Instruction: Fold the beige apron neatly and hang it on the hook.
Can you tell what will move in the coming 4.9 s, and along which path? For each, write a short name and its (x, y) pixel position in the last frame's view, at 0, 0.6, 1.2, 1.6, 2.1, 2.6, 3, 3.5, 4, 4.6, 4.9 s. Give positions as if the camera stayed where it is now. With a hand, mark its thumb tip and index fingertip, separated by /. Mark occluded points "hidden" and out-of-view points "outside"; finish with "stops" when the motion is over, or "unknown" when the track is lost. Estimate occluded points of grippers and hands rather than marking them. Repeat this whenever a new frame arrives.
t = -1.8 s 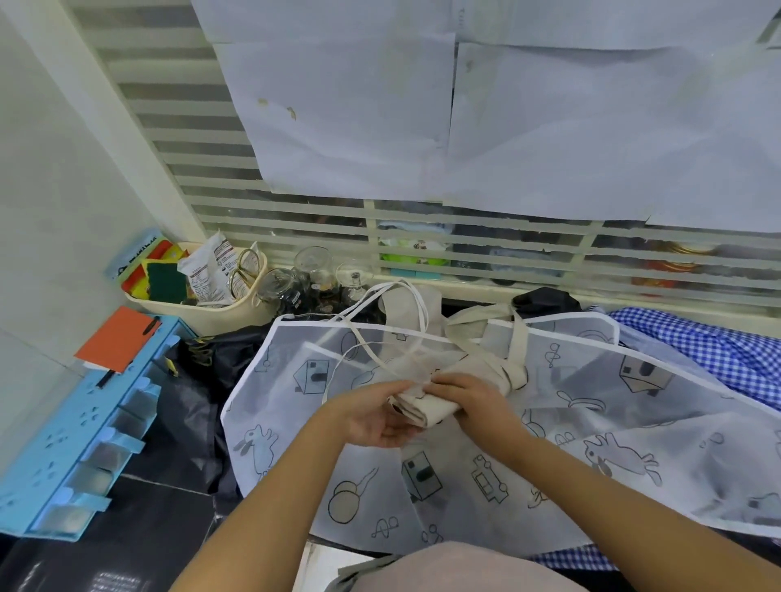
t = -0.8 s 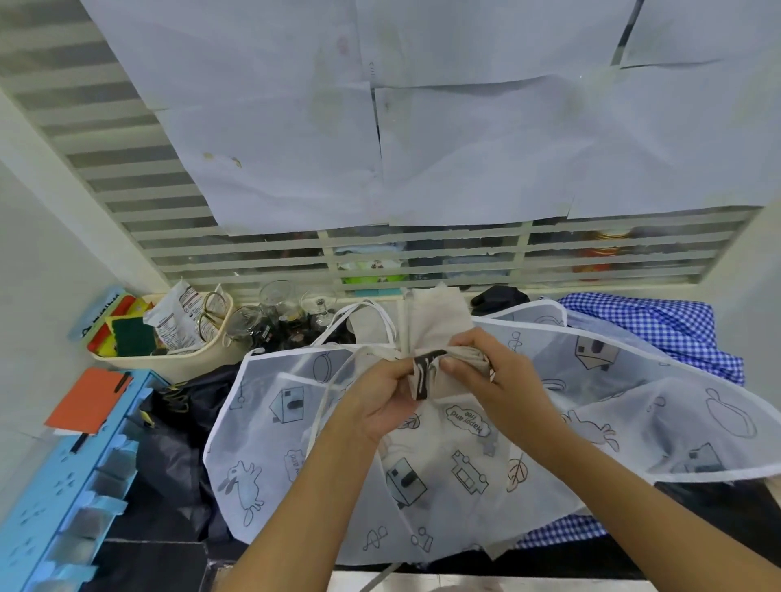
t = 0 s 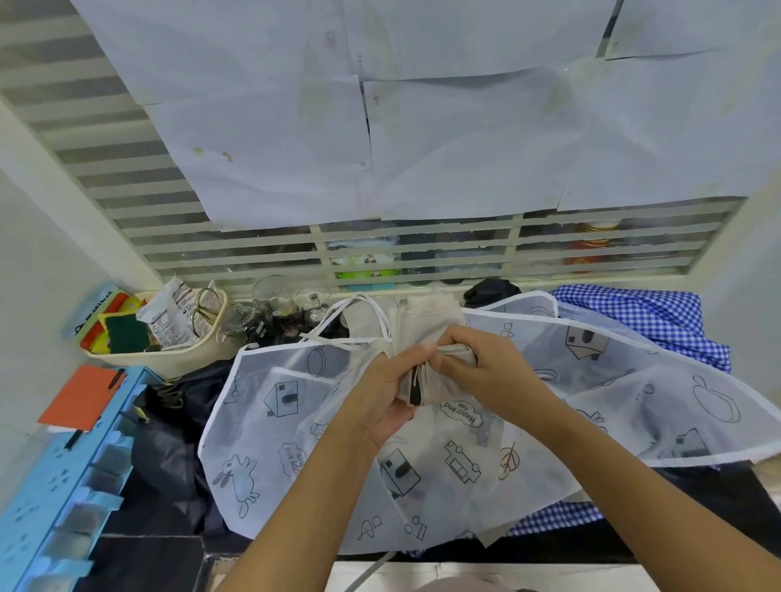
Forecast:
beige apron with straps: (430, 347) (416, 345) (446, 344) (460, 324) (496, 351) (498, 320) (486, 333) (476, 336) (423, 326) (401, 297) (392, 285)
left hand: (432, 347)/(451, 347) (427, 352)/(434, 350) (443, 346)/(463, 332) (482, 323)/(481, 313) (502, 353)/(488, 328) (509, 327)/(501, 309) (494, 338)/(487, 318) (482, 340)/(475, 297) (428, 334)/(429, 308) (403, 293)/(411, 301) (377, 280)/(401, 281)
right hand: (428, 354)/(437, 364) (430, 390)/(418, 361) (454, 335)/(442, 322) (468, 305)/(454, 295) (500, 344)/(481, 329) (505, 312)/(504, 314) (483, 303)/(482, 301) (460, 301)/(455, 311) (423, 302)/(410, 317) (410, 268)/(403, 267) (402, 306)/(398, 301)

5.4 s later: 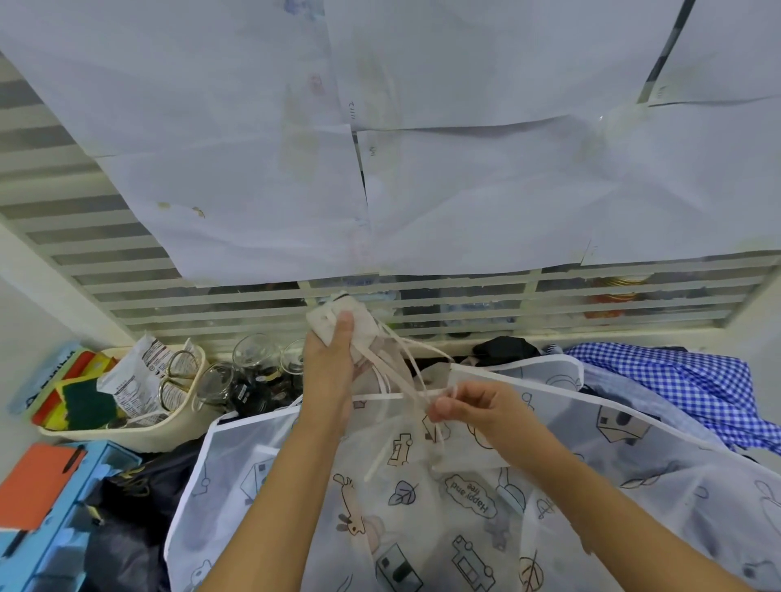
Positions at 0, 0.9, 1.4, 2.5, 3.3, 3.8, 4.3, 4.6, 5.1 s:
beige apron with straps: (351, 332) (374, 311) (387, 315) (393, 320) (416, 377) (409, 461) (396, 486) (392, 484) (399, 491)
left hand: (346, 313)/(352, 312) (379, 293)/(386, 289) (394, 295)/(399, 297) (394, 302)/(403, 287) (424, 401)/(430, 368) (386, 459)/(411, 441) (387, 480)/(393, 471) (361, 458)/(371, 469) (387, 450)/(401, 455)
right hand: (435, 402)/(426, 409) (405, 350)/(402, 339) (393, 370)/(385, 365) (411, 338)/(416, 380) (430, 359)/(447, 366) (420, 440)/(427, 444) (397, 455)/(400, 460) (404, 463)/(409, 464) (403, 461)/(402, 465)

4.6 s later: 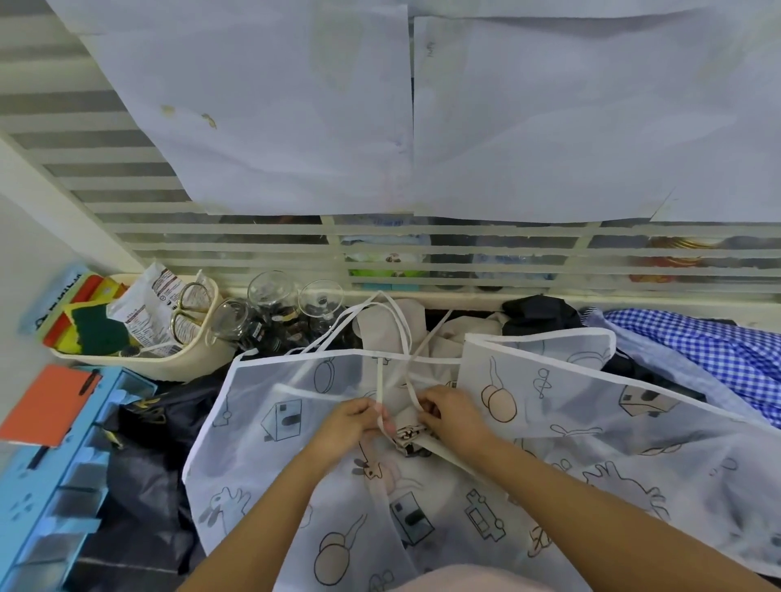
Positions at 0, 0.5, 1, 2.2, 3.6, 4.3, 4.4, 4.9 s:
beige apron with straps: (409, 435) (416, 441) (420, 445) (425, 452) (423, 445) (419, 450) (418, 450) (425, 442)
left hand: (379, 406)/(389, 419) (406, 400)/(420, 407) (410, 421)/(424, 418) (414, 413)/(414, 414) (414, 431)/(407, 435) (412, 437)/(414, 439) (412, 437)/(414, 439) (410, 448)/(396, 455)
right hand: (421, 415)/(427, 416) (421, 413)/(420, 417) (412, 412)/(408, 406) (421, 417)/(428, 423) (431, 417)/(425, 416) (414, 420)/(412, 410) (415, 419)/(414, 417) (444, 396)/(444, 404)

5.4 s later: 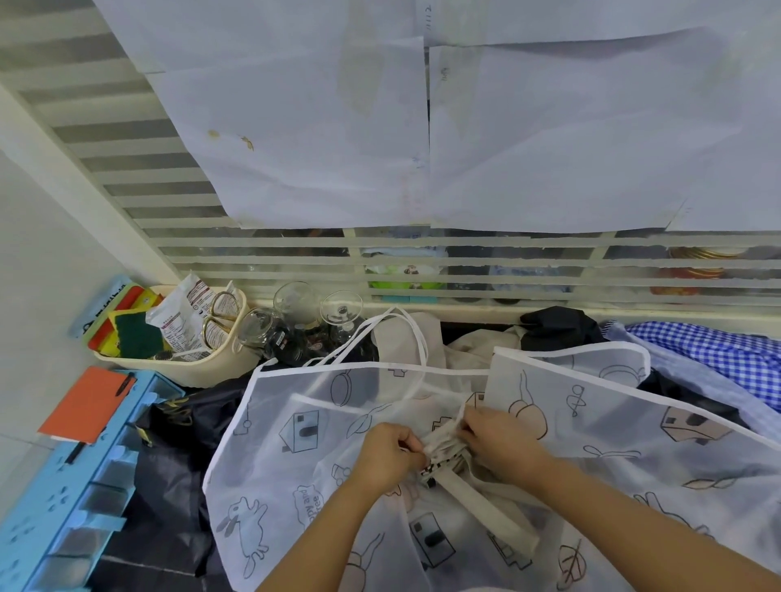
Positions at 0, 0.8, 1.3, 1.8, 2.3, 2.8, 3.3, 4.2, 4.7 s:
left hand: (425, 462)/(423, 459) (449, 442)/(443, 463) (440, 433)/(448, 439) (437, 460)/(442, 450) (430, 438)/(434, 432) (435, 435)/(431, 438) (433, 448)/(427, 452) (428, 465)/(424, 470) (426, 471)/(434, 476)
right hand: (451, 422)/(456, 423) (443, 418)/(446, 430) (446, 439)/(451, 442) (435, 447)/(433, 440) (439, 435)/(442, 442) (446, 439)/(435, 436) (452, 426)/(449, 431) (449, 425)/(456, 429) (462, 415)/(456, 412)

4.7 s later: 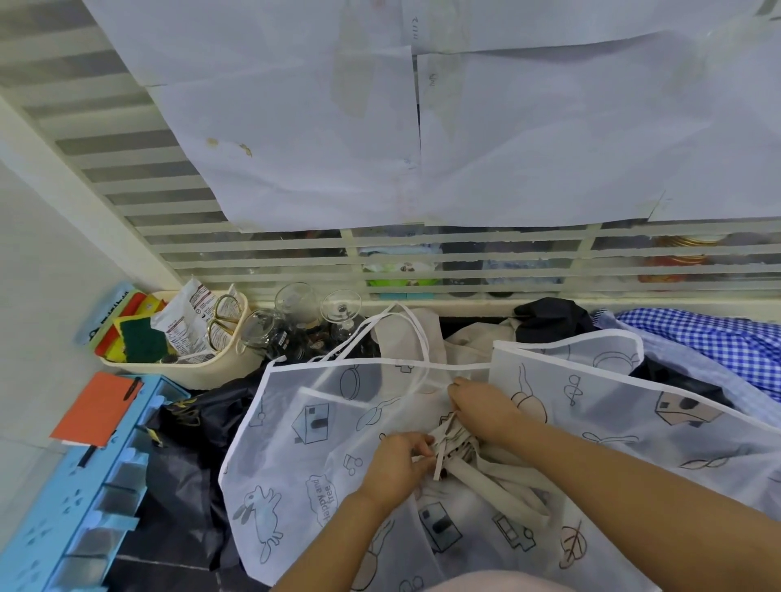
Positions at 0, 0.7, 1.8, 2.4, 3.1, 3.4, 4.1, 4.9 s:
beige apron with straps: (454, 446) (463, 435) outside hidden outside outside outside outside
left hand: (428, 460)/(436, 463) (455, 459)/(439, 426) outside unknown
right hand: (461, 405)/(455, 402) (475, 408)/(466, 401) outside outside unknown

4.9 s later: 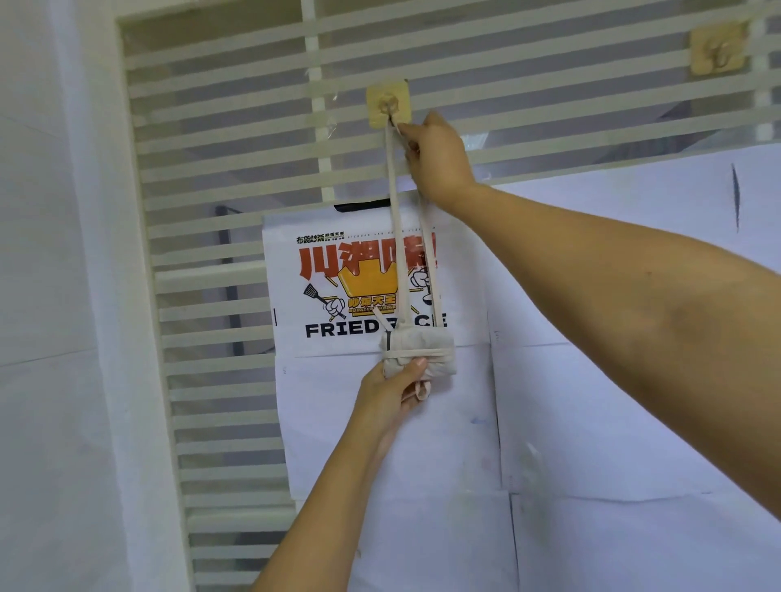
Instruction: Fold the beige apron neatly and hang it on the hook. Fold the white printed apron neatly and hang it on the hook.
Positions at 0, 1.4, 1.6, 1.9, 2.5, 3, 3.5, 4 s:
beige apron with straps: (419, 352) hidden hidden hidden (411, 370) stops
left hand: (425, 363)/(425, 363) outside outside outside outside outside outside outside
right hand: (416, 142)/(404, 135) outside outside outside outside outside outside outside

